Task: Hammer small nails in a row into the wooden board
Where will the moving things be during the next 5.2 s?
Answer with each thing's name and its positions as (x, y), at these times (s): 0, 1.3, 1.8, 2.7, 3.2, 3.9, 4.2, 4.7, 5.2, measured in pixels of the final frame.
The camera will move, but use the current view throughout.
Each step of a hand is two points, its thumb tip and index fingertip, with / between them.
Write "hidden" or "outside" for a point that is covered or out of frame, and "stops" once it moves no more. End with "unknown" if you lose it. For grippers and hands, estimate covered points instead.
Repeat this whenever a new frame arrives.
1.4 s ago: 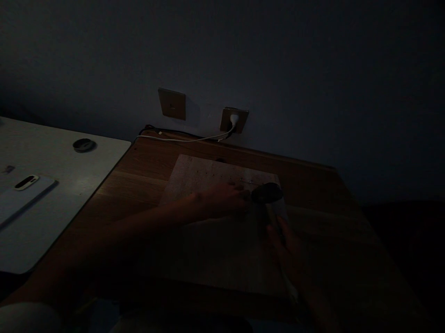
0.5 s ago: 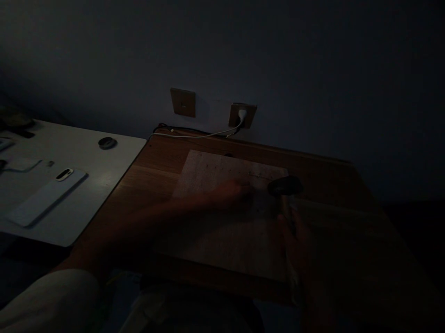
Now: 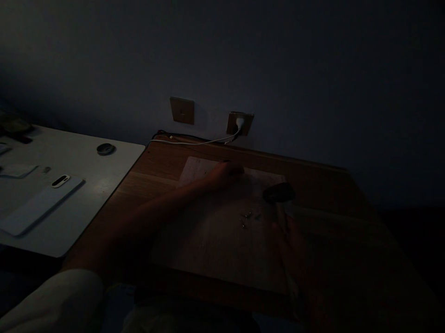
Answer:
black-headed hammer with pale handle: (283, 222) (276, 217) (261, 197) (267, 203) (276, 220) (278, 222) (277, 221) (276, 223) (257, 201)
left hand: (238, 175)/(243, 175) (233, 179)/(238, 177) (235, 181)/(243, 170) (233, 179)/(240, 169) (253, 216)/(257, 208) (231, 177)/(235, 179) (224, 173)/(227, 173) (225, 177)/(228, 178) (226, 178)/(233, 170)
right hand: (274, 220)/(276, 212) (268, 215)/(269, 210) (248, 188)/(249, 189) (253, 199)/(257, 201) (265, 217)/(267, 213) (266, 216)/(266, 217) (265, 216)/(266, 217) (264, 216)/(266, 217) (244, 195)/(248, 198)

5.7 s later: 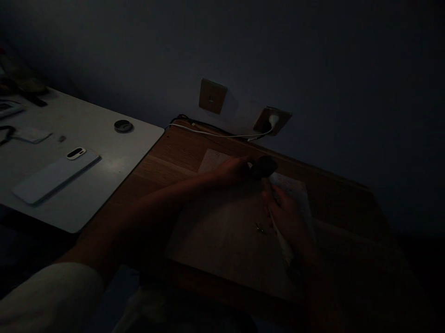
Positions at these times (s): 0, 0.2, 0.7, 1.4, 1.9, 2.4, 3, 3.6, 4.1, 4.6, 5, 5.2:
black-headed hammer with pale handle: (273, 200) (272, 199) (316, 236) (322, 239) (294, 219) (269, 197) (263, 196) (266, 197) (279, 219) (280, 218) (279, 214) (278, 210)
small metal nail: (263, 230) (263, 230) (263, 230) (263, 230) (263, 230) (263, 230) (263, 230) (263, 230) (251, 203) (241, 181) (235, 167) (237, 167)
left hand: (247, 176)/(256, 164) (249, 176)/(256, 165) (273, 200)/(278, 199) (264, 197)/(270, 199) (237, 173)/(243, 174) (237, 173)/(251, 162) (241, 174)/(249, 158) (240, 175)/(249, 162) (262, 227)/(269, 231) (256, 218)/(259, 220) (229, 169)/(235, 170) (231, 170)/(236, 171)
right hand: (259, 190)/(257, 188) (258, 191)/(257, 187) (307, 231)/(305, 229) (313, 232)/(307, 231) (283, 215)/(283, 215) (256, 188)/(255, 188) (249, 188)/(249, 185) (252, 191)/(251, 188) (272, 214)/(267, 209) (271, 212)/(266, 208) (267, 208)/(265, 204) (266, 204)/(264, 201)

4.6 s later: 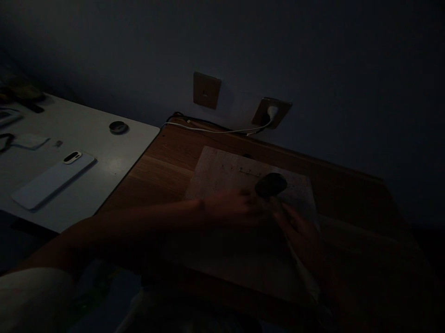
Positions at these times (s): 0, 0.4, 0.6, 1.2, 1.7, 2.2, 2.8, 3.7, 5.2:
black-headed hammer with pale handle: (282, 216) (281, 211) (280, 207) (270, 197) (258, 189) (276, 210) (283, 223) (275, 214) (278, 239)
small metal nail: (240, 178) (233, 164) (235, 163) (238, 164) (233, 162) (232, 164) (232, 167) hidden hidden
small metal nail: (254, 226) (254, 226) (254, 226) (254, 226) (254, 226) (254, 226) (239, 192) (227, 163) (230, 166)
left hand: (256, 216)/(260, 218) (227, 166)/(233, 166) (229, 167)/(235, 168) (231, 166)/(235, 169) (229, 167)/(239, 155) (242, 180)/(241, 177) (252, 227)/(251, 235) (220, 167)/(226, 166) (222, 166)/(226, 158)
right hand: (271, 210)/(267, 205) (267, 205)/(266, 201) (266, 201)/(265, 198) (254, 191)/(253, 188) (244, 181)/(243, 179) (262, 205)/(262, 199) (272, 217)/(271, 210) (260, 208)/(260, 202) (282, 221)/(274, 225)

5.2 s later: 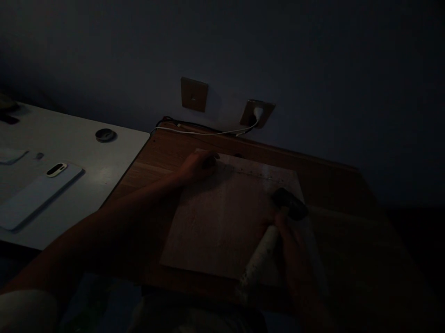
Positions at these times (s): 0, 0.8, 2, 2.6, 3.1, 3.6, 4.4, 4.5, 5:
black-headed hammer with pale handle: (273, 233) (277, 224) (277, 224) (257, 218) (271, 222) stops
square wooden board: (241, 215) (264, 220) (322, 224) (250, 217) (243, 216) stops
left hand: (215, 167)/(218, 160) (210, 226)/(220, 207) (255, 240)/(263, 231) (186, 215)/(197, 209) (214, 170)/(220, 163) (206, 163)/(212, 163) (213, 160)/(213, 162) (216, 161)/(213, 162) (218, 159)/(218, 162)
right hand: (274, 215)/(268, 220) (314, 250)/(309, 237) unknown

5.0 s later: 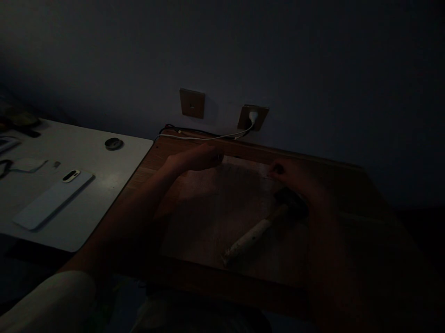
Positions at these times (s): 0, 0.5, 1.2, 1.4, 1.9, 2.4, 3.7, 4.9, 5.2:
left hand: (217, 161)/(217, 164) (218, 163)/(221, 168) (219, 163)/(221, 168) (219, 164)/(222, 168) (218, 165)/(221, 168) (223, 164)/(221, 164) (226, 168)/(229, 172) stops
right hand: (271, 174)/(268, 174) (269, 172)/(264, 175) (267, 175)/(264, 177) (266, 175)/(264, 177) (265, 175)/(262, 179) (266, 175)/(260, 174) (258, 174)/(251, 176) (248, 171)/(239, 171) (249, 171)/(239, 172)

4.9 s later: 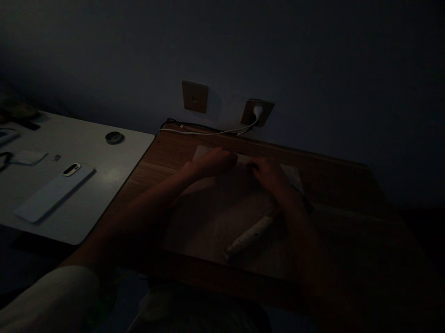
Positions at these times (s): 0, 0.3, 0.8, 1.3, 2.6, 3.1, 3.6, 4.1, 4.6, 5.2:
left hand: (228, 163)/(232, 167) (230, 163)/(232, 165) (233, 148)/(234, 155) (234, 146)/(229, 153) (232, 144)/(226, 151) unknown
right hand: (251, 168)/(242, 168) (252, 168)/(241, 168) (250, 167)/(240, 165) (243, 167)/(236, 165) (245, 167)/(234, 166) (247, 164)/(236, 164) (243, 165)/(234, 161) (250, 156)/(245, 152) stops

